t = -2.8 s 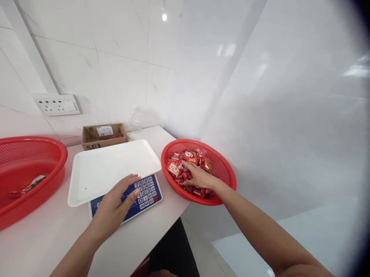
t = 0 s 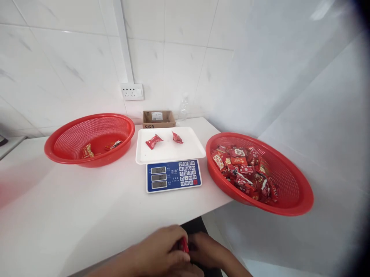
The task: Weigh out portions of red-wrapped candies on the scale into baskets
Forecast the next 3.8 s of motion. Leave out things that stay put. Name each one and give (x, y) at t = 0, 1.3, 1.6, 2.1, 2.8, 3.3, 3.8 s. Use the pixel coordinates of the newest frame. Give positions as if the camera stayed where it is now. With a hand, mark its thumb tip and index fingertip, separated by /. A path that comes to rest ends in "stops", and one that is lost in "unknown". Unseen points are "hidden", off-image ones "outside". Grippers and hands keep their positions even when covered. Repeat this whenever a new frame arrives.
red candy packet with white print: (154, 142) (161, 137) (159, 136) (156, 138) stops
narrow red candy packet: (184, 245) (164, 144) (163, 148) stops
left hand: (186, 254)/(184, 247) (165, 145)/(168, 146) (166, 148)/(163, 134) (156, 144)/(157, 137) (148, 173)/(152, 169) (144, 169)/(146, 167) (141, 170)/(143, 167)
right hand: (189, 255)/(186, 250) (177, 147)/(171, 138) (175, 149)/(169, 143) (216, 164)/(209, 153) (229, 179)/(224, 174) (229, 180)/(224, 178) (232, 175)/(230, 179)

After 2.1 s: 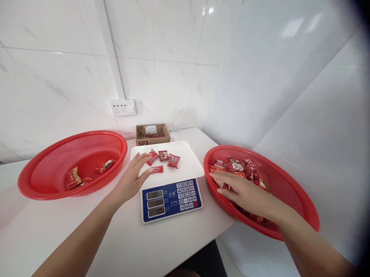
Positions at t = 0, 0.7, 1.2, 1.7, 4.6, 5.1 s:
red plastic basket: (74, 164) (74, 164) (74, 164) (74, 164) hidden outside
left hand: (152, 169)/(152, 158) (143, 206)/(148, 200) (139, 202)/(141, 197) (135, 203)/(138, 197) unknown
right hand: (218, 188)/(208, 174) (232, 203)/(225, 195) (232, 204)/(226, 200) (234, 197)/(232, 200) (216, 197)/(214, 186) (216, 197)/(213, 186)

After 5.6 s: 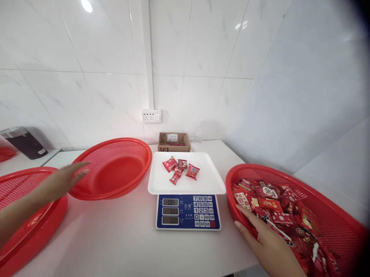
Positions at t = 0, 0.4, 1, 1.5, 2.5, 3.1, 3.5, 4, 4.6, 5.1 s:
red plastic basket: (111, 168) (112, 159) stops
right hand: (239, 220)/(236, 207) (239, 220)/(236, 207) (239, 220)/(235, 207) (239, 220)/(235, 208) (241, 221)/(236, 208) (240, 222)/(236, 208) (243, 217)/(237, 203) (274, 232)/(265, 214) (243, 210)/(241, 185) (268, 194)/(271, 178)

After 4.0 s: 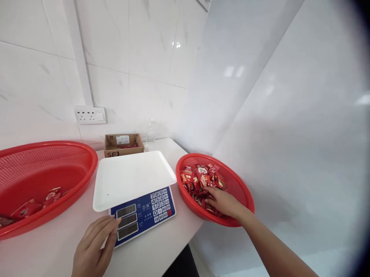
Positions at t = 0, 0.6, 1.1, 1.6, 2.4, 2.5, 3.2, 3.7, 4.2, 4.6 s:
red candy packet with black and white lettering: hidden hidden (201, 169) (176, 157) (125, 173) stops
red and cream patterned candy packet: hidden hidden hidden hidden (149, 167) (149, 168) (130, 181) (130, 187) stops
left hand: (113, 229)/(119, 223) (117, 228)/(122, 220) (115, 229)/(120, 222) (115, 227)/(123, 219) (108, 225)/(116, 218) stops
right hand: (207, 200)/(202, 189) (189, 192)/(187, 173) (202, 174)/(202, 162) (179, 163)/(178, 158) (144, 165)/(147, 156) (146, 170)/(148, 155) (132, 185)/(131, 174) (141, 182)/(136, 174) (194, 171)/(190, 166) (205, 186)/(200, 184)

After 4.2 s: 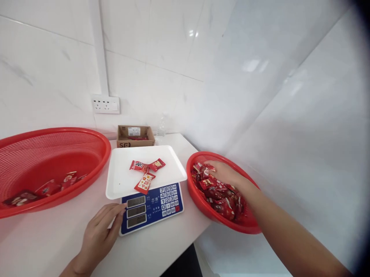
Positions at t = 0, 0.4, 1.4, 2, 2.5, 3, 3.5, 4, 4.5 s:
red candy packet with white dots: hidden hidden hidden (223, 176) (161, 173) stops
left hand: (122, 213)/(127, 207) (121, 213)/(126, 207) (122, 214)/(125, 208) (121, 212)/(125, 208) (120, 212)/(127, 208) (119, 213)/(127, 207) (119, 211)/(126, 206) (114, 209)/(118, 202) (102, 229)/(106, 218)
right hand: (207, 170)/(202, 164) (216, 186)/(211, 184) (223, 184)/(217, 173) (227, 172)/(222, 169) (166, 169)/(164, 160) (139, 174)/(140, 163) (197, 203)/(194, 186) (201, 203)/(196, 187) (201, 203)/(196, 188)

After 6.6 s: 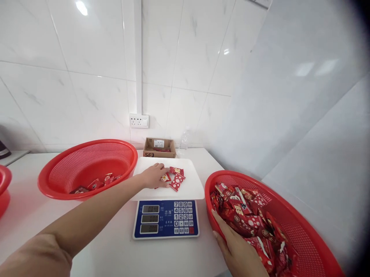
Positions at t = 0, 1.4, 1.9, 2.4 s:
red and cream patterned candy packet: (165, 178) (128, 151) (115, 164) (118, 168)
left hand: (169, 187)/(170, 171) (131, 155)/(129, 148) (120, 169)/(115, 160) (116, 171)/(114, 170)

